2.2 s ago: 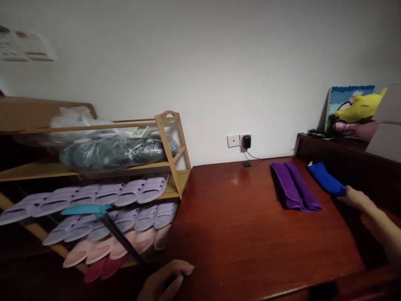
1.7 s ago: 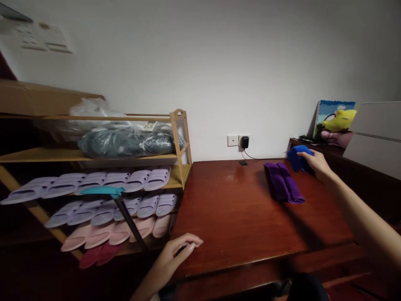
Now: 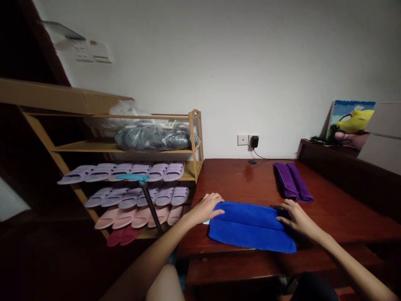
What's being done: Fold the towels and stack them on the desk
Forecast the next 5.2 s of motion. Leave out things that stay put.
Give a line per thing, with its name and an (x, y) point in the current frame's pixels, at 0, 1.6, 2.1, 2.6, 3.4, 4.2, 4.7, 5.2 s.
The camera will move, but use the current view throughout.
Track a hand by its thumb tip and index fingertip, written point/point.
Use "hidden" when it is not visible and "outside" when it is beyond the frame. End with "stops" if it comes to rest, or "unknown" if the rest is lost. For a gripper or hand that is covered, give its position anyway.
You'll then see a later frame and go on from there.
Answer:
blue towel: (251, 226) (229, 219) (245, 220) (254, 225) stops
left hand: (225, 210)/(226, 202) (222, 226)/(215, 210) (217, 229)/(214, 208) (204, 211)/(206, 196) unknown
right hand: (278, 215)/(275, 208) (226, 222)/(229, 217) (270, 197)/(272, 201) (298, 202)/(293, 197) (305, 201)/(302, 196) (307, 181)/(310, 180) (322, 183)/(327, 183) (311, 196)/(310, 189)

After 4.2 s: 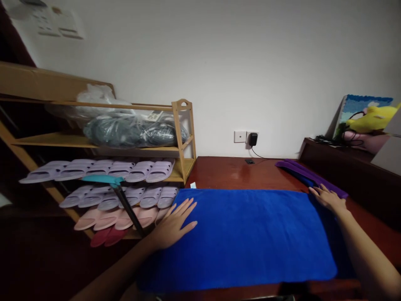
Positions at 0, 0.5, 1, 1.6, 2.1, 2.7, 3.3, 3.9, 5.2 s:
blue towel: (247, 237) (249, 237) (249, 234) (251, 232) (250, 231) (250, 230) (249, 232) (251, 231) (258, 231)
right hand: (310, 188)/(313, 186) (327, 191)/(332, 190) (314, 205)/(313, 197) (307, 201)/(308, 194) (292, 192)/(288, 189) (295, 190)/(293, 188) unknown

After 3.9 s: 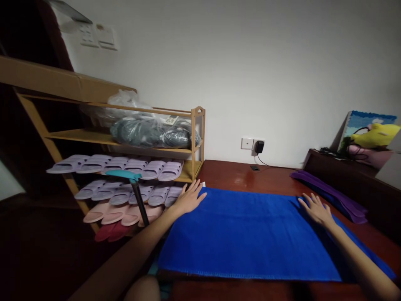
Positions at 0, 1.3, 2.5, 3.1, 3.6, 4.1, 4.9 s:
blue towel: (257, 234) (265, 233) (263, 235) (269, 233) (268, 236) (266, 233) (265, 209)
left hand: (207, 195)/(204, 185) (247, 248)/(251, 222) (214, 236)/(223, 215) (266, 203)/(264, 193) (265, 197)/(261, 194) (256, 170)/(254, 175) (230, 147)/(231, 143)
right hand: (300, 203)/(304, 195) (282, 241)/(274, 218) (328, 258)/(322, 232) (265, 275)/(272, 250) unknown

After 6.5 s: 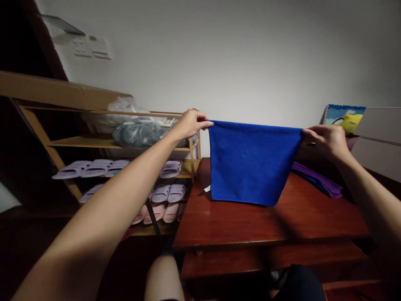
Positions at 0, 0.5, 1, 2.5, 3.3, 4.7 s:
blue towel: (249, 163) (253, 169) (263, 215) (238, 217) (239, 213) (239, 220)
left hand: (214, 125)/(210, 128) (204, 123)/(201, 130) (196, 147)/(194, 156) (230, 185)/(227, 177) (232, 190)/(228, 183) (224, 256)/(228, 223)
right hand: (301, 130)/(303, 134) (330, 134)/(330, 141) (353, 157)/(351, 166) (244, 186)/(247, 179) (240, 192)/(245, 184) (229, 187)/(234, 181)

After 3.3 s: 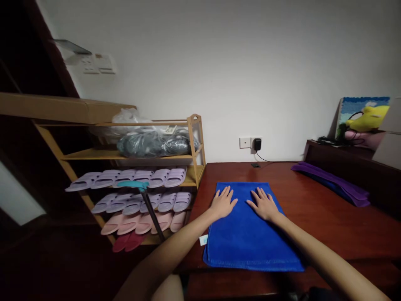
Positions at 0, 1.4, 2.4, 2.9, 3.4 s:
blue towel: (247, 226) (247, 237) (237, 222) (231, 199) (227, 184)
left hand: (238, 201)/(234, 192) (230, 286)/(234, 243) (221, 244)/(228, 223) (217, 219)/(219, 205) (216, 198)/(218, 190)
right hand: (248, 203)/(252, 193) (236, 197)/(241, 190) (249, 226)/(255, 217) (241, 218)/(245, 202) (238, 195)/(242, 186)

